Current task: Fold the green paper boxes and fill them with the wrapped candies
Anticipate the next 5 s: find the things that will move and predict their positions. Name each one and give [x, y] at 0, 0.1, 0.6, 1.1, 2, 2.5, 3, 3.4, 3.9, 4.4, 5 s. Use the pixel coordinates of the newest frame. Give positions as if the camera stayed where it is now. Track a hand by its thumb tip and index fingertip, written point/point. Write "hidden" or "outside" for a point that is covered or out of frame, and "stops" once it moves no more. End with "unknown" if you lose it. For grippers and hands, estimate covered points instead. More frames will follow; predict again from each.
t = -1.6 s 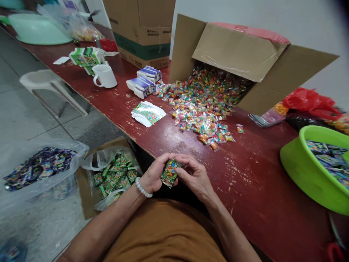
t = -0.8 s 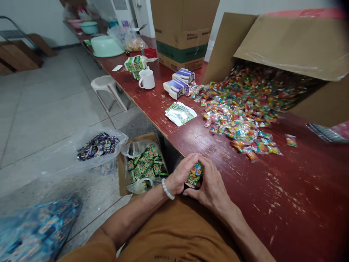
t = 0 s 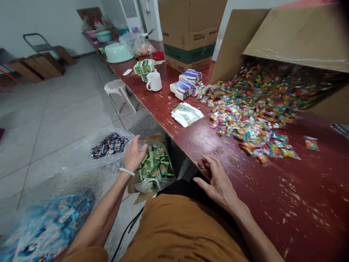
green paper box: hidden hidden [188, 111] [193, 115] [219, 175] [220, 171] [217, 175] [211, 177] [208, 175] [211, 177] [213, 173]
left hand: [150, 145]/[146, 137] [146, 138]/[142, 129] [193, 122]/[187, 116] [192, 120]/[188, 114] [229, 197]/[223, 195] [222, 172]/[214, 157] [217, 166]/[214, 161] [217, 163]/[210, 154] [208, 151]/[222, 158] [217, 154]/[226, 162] [219, 150]/[228, 164]
right hand: [195, 178]/[201, 157] [196, 178]/[198, 162] [199, 177]/[195, 168] [199, 176]/[196, 166] [221, 172]/[226, 147] [227, 162]/[229, 153] [226, 161]/[224, 164] [221, 164]/[220, 165] [215, 163]/[215, 164] [220, 165]/[219, 168] [222, 167]/[216, 160]

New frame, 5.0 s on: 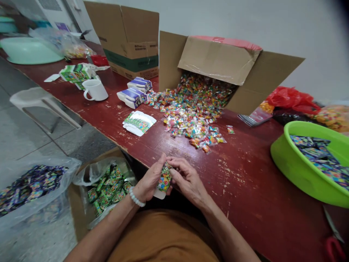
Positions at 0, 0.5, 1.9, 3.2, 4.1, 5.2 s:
green paper box: [164, 180] [165, 197] [167, 185] [163, 186] [161, 184] hidden
orange wrapped candy: [206, 148] [206, 149] [174, 175] hidden hidden hidden
left hand: [168, 156]/[180, 165] [170, 185]/[171, 181] [175, 185]/[177, 178] [164, 161]/[176, 162] [165, 165]/[175, 161] [95, 177]/[89, 173]
right hand: [171, 171]/[166, 166] [204, 148]/[205, 145] [178, 170]/[179, 161] [170, 175]/[167, 173] [164, 183]/[166, 175] [148, 183]/[145, 170]

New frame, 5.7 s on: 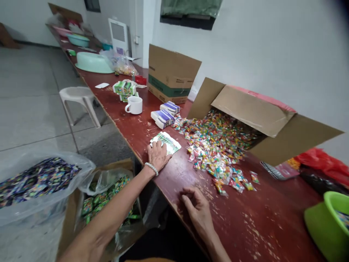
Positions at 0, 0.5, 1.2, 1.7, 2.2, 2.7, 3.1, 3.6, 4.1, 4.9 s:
green paper box: [166, 143] [167, 144] [214, 215] [215, 208] [215, 209] [213, 226] [208, 225] [209, 222] [203, 211] [197, 212]
orange wrapped candy: [220, 189] [220, 189] [220, 189] [220, 189] [220, 189] [220, 189] [220, 189] [220, 189] [220, 189] [219, 202]
left hand: [172, 153]/[166, 146] [171, 151]/[169, 148] [222, 229]/[231, 233] [235, 226]/[227, 217] [218, 210]/[210, 183] [220, 209]/[214, 205] [214, 201]/[217, 205] [212, 197]/[222, 215] [213, 201]/[209, 194] [205, 217]/[197, 210]
right hand: [185, 195]/[183, 192] [185, 193]/[185, 189] [224, 203]/[220, 178] [226, 210]/[219, 199] [225, 202]/[228, 190] [224, 206]/[222, 197] [224, 209]/[220, 211] [220, 205]/[217, 206] [222, 194]/[219, 193] [230, 205]/[222, 201]

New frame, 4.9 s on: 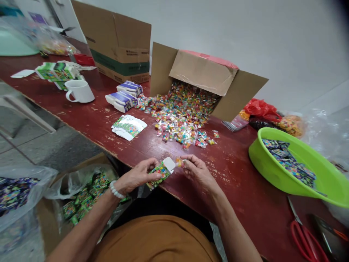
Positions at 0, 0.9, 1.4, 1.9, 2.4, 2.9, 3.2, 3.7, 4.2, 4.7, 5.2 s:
green paper box: [159, 174] [164, 180] [165, 183] [164, 185] [162, 183] [159, 179] [155, 186] hidden hidden hidden hidden
green paper box: hidden hidden hidden hidden hidden hidden hidden [131, 128] [131, 128] [138, 136] [165, 179]
orange wrapped candy: [179, 162] [171, 171] hidden hidden hidden hidden hidden hidden hidden hidden hidden
left hand: [163, 175]/[160, 172] [172, 185]/[174, 172] [171, 170]/[177, 171] [167, 163]/[173, 172] [162, 159]/[176, 162] [161, 160]/[166, 165] [154, 163]/[162, 172] [111, 154]/[106, 146] [136, 133]/[129, 130] [140, 137]/[134, 137] [169, 192]/[181, 187]
right hand: [185, 160]/[182, 160] [178, 167]/[178, 166] [180, 164]/[177, 161] [174, 170]/[171, 170] [168, 170]/[169, 172] [156, 198]/[160, 164] [154, 194]/[150, 173] [158, 180]/[156, 170] [160, 178]/[155, 172] [163, 171]/[162, 163] [179, 163]/[176, 153]

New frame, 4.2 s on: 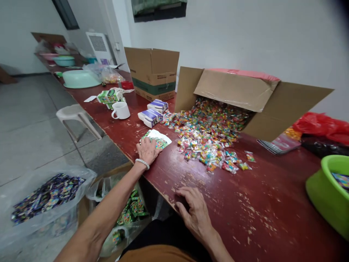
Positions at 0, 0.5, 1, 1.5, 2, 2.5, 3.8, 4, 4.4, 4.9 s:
green paper box: [157, 141] [162, 151] [187, 208] [189, 197] [193, 200] [189, 211] [182, 206] [184, 206] [178, 199] [182, 184]
orange wrapped candy: hidden hidden [213, 170] [213, 170] [213, 170] [213, 170] [213, 170] [213, 170] [212, 167] [201, 185]
left hand: [161, 148]/[155, 144] [164, 154]/[158, 153] [193, 236]/[206, 228] [206, 213]/[204, 210] [196, 200]/[192, 183] [196, 200]/[190, 192] [187, 183]/[198, 185] [190, 187]/[194, 182] [186, 197]/[180, 186] [181, 187]/[173, 180]
right hand: [181, 202]/[176, 195] [185, 196]/[184, 185] [204, 195]/[201, 181] [202, 201]/[196, 192] [204, 195]/[204, 185] [201, 199]/[201, 194] [193, 200]/[189, 202] [196, 189]/[191, 189] [212, 167]/[210, 167] [204, 183]/[205, 181]

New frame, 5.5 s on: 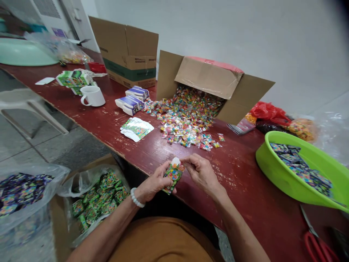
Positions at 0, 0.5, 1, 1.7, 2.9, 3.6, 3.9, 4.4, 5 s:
green paper box: hidden hidden hidden hidden [135, 131] [144, 137] [161, 172] [167, 183] [164, 177]
left hand: [175, 184]/[180, 169] [175, 183]/[184, 171] [173, 163]/[178, 166] [166, 157]/[179, 161] [114, 162]/[107, 155] [144, 138]/[139, 138] [162, 179]/[166, 176] [165, 195]/[175, 196] [175, 181]/[175, 181]
right hand: [183, 163]/[178, 164] [183, 167]/[178, 170] [178, 167]/[177, 160] [174, 165]/[173, 168] [166, 175]/[170, 157] [169, 167]/[171, 156] [171, 160]/[170, 156] [168, 178]/[172, 154] [170, 173]/[168, 168]

